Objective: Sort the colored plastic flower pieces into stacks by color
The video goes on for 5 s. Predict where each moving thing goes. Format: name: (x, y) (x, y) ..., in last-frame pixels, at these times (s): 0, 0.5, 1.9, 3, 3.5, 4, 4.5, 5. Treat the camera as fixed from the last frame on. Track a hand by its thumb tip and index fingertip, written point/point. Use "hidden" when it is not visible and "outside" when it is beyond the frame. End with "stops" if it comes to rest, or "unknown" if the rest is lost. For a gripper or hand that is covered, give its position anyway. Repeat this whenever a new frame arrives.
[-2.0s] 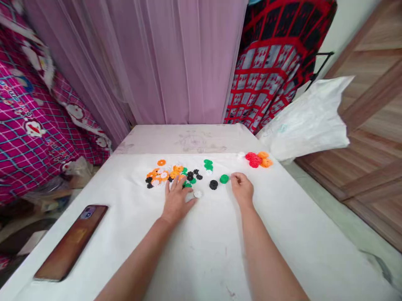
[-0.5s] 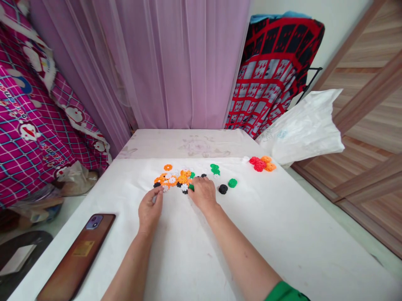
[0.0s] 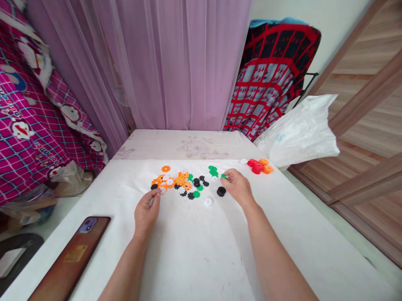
green flower piece: (224, 176) (231, 182) hidden hidden hidden hidden hidden hidden
left hand: (158, 194)/(160, 191) (158, 194)/(159, 192) (152, 194)/(153, 187) (175, 194)/(173, 182) (180, 188)/(177, 179) (180, 207)/(173, 191) (188, 228)/(186, 207) (174, 210)/(178, 196)
right hand: (222, 180)/(223, 177) (231, 184)/(231, 178) (190, 171)/(196, 170) (187, 179)/(190, 175) (184, 187)/(183, 179) (195, 206)/(193, 196) (216, 218)/(207, 212) (206, 218)/(203, 213)

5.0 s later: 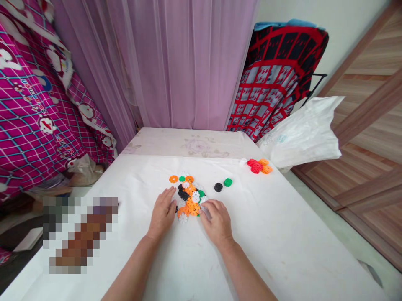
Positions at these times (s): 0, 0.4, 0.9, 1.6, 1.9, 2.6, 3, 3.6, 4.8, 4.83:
orange flower piece: (195, 209) (197, 210) (221, 204) stops
stack of orange flower pieces: hidden hidden hidden (192, 205) (191, 206) (195, 204) (199, 205) (197, 203) (191, 229) (192, 227)
left hand: (174, 201)/(178, 189) (174, 201)/(180, 196) stops
right hand: (202, 211)/(200, 206) (194, 214)/(197, 206) (222, 207)/(223, 201) (195, 210)/(195, 199) (190, 210)/(192, 203) (197, 209)/(197, 202) (204, 208)/(205, 201) (199, 208)/(197, 198) (190, 235)/(192, 227) (192, 231)/(193, 225)

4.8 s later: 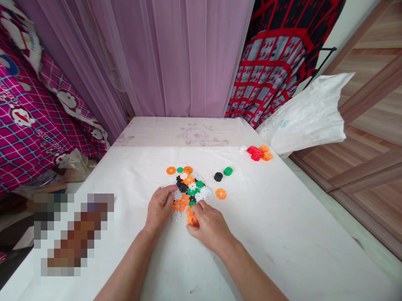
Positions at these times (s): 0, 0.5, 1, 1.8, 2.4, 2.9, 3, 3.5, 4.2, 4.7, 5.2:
stack of orange flower pieces: (192, 218) (195, 201) (221, 192) stops
orange flower piece: hidden hidden (197, 198) (197, 198) (197, 197) (222, 188) (220, 188) hidden hidden hidden hidden
green flower piece: hidden hidden hidden hidden hidden (192, 202) (192, 202) (192, 202) (192, 202) (192, 202) (184, 193)
left hand: (172, 193)/(178, 189) (189, 228)/(183, 189) (186, 198)/(181, 182) (169, 190)/(171, 183) (166, 190)/(170, 183) (159, 190)/(164, 183) (157, 189)/(162, 183) (175, 207)/(176, 198) (170, 196)/(169, 189) (171, 195)/(170, 190) (170, 184)/(168, 179)
right hand: (192, 221)/(193, 215) (194, 207)/(193, 196) (222, 195)/(223, 187) (216, 191)/(213, 186) (195, 203)/(194, 197) (221, 189)/(220, 186) (219, 191)/(217, 187) (211, 192)/(207, 193) (199, 196)/(196, 191) (196, 206)/(194, 198) (191, 199)/(183, 196)

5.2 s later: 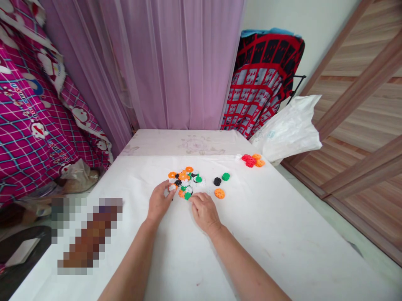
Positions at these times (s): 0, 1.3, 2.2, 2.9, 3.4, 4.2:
green flower piece: (188, 196) (187, 199) (193, 189) (193, 189) (193, 190) (218, 177)
left hand: (174, 189)/(172, 184) (182, 207)/(184, 201) (181, 203)/(182, 199) (172, 195)/(176, 191) stops
right hand: (194, 201)/(187, 200) (189, 202)/(185, 196) (210, 193)/(207, 193) (192, 202)/(191, 195) (194, 197)/(194, 193) (217, 179)/(217, 175)

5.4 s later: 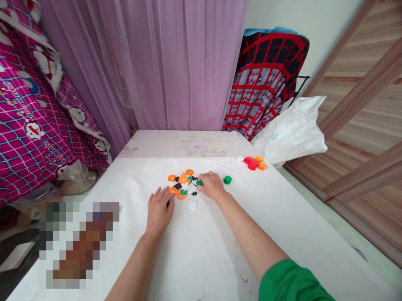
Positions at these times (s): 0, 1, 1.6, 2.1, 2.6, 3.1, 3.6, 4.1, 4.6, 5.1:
stack of green flower pieces: (227, 180) (227, 180) (227, 180) (227, 180) (227, 180) (227, 178) (225, 169) stops
green flower piece: (200, 182) (230, 176) hidden hidden hidden hidden hidden hidden hidden hidden
green flower piece: hidden (202, 184) (202, 183) (206, 179) (228, 176) hidden hidden hidden hidden hidden
left hand: (171, 199)/(176, 196) (171, 199)/(176, 195) (163, 190)/(162, 185) stops
right hand: (200, 185)/(199, 183) (231, 179)/(228, 173) (205, 184)/(204, 181) (207, 182)/(205, 180) (230, 178)/(227, 174) (227, 183)/(222, 176) (227, 173)/(223, 171) (225, 171)/(222, 168) (219, 188)/(216, 176) (217, 185)/(212, 184)

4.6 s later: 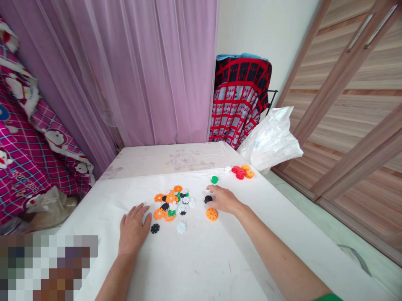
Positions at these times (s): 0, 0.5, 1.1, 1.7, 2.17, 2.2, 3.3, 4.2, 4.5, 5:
stack of black flower pieces: (208, 199) (206, 197) (204, 187) (203, 190) (201, 182) (201, 182) (203, 184) stops
left hand: (148, 214)/(149, 207) (148, 214)/(149, 207) (148, 214)/(149, 207) (149, 214)/(149, 208) (148, 214)/(149, 207) (148, 214)/(149, 207) (148, 223)/(148, 214) (160, 224)/(161, 214) (153, 226)/(160, 222) (154, 226)/(160, 222)
right hand: (210, 203)/(206, 190) (207, 201)/(203, 199) (205, 191)/(202, 189) (205, 194)/(202, 192) (202, 187)/(200, 184) (202, 187)/(200, 183) (212, 216)/(209, 210) (207, 217)/(203, 216) (189, 230)/(188, 228) (183, 231)/(184, 227)

